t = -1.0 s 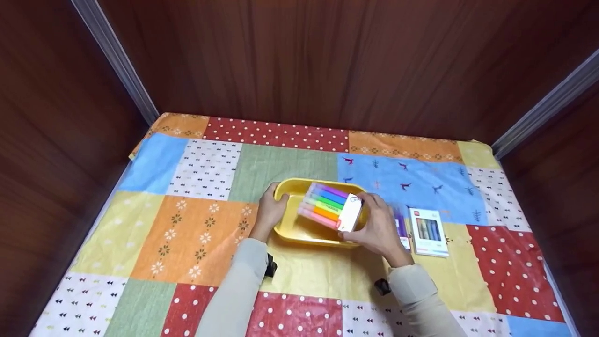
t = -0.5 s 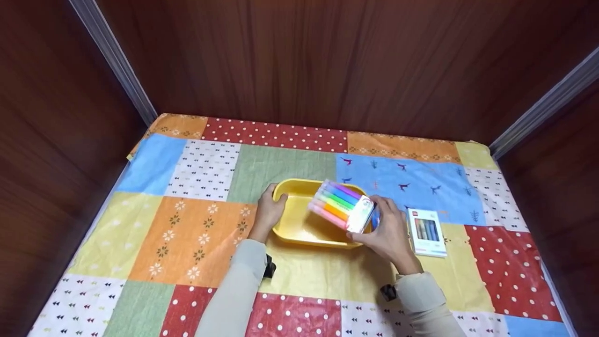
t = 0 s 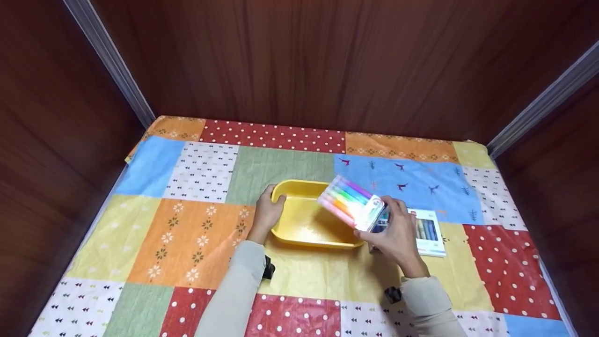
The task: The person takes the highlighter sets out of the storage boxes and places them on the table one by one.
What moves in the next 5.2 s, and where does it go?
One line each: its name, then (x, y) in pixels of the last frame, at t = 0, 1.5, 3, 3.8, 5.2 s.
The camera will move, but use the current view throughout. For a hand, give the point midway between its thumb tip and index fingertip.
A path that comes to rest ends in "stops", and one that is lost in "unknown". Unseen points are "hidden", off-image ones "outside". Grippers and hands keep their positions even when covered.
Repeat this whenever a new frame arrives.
clear pack of rainbow highlighters: (352, 203) (404, 201) (443, 215) (454, 223) (460, 229)
right hand: (373, 211) (420, 213) (458, 227) (467, 233) (473, 242)

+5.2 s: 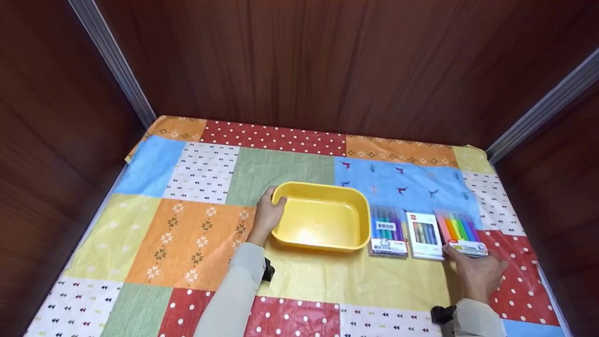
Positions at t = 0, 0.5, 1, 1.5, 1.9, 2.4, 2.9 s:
left hand: (290, 189) (290, 189) (289, 189) (289, 189) (289, 186) (295, 183) (313, 199)
right hand: (473, 246) (472, 251) (472, 251) (471, 236) (438, 209) (394, 205) (364, 203)

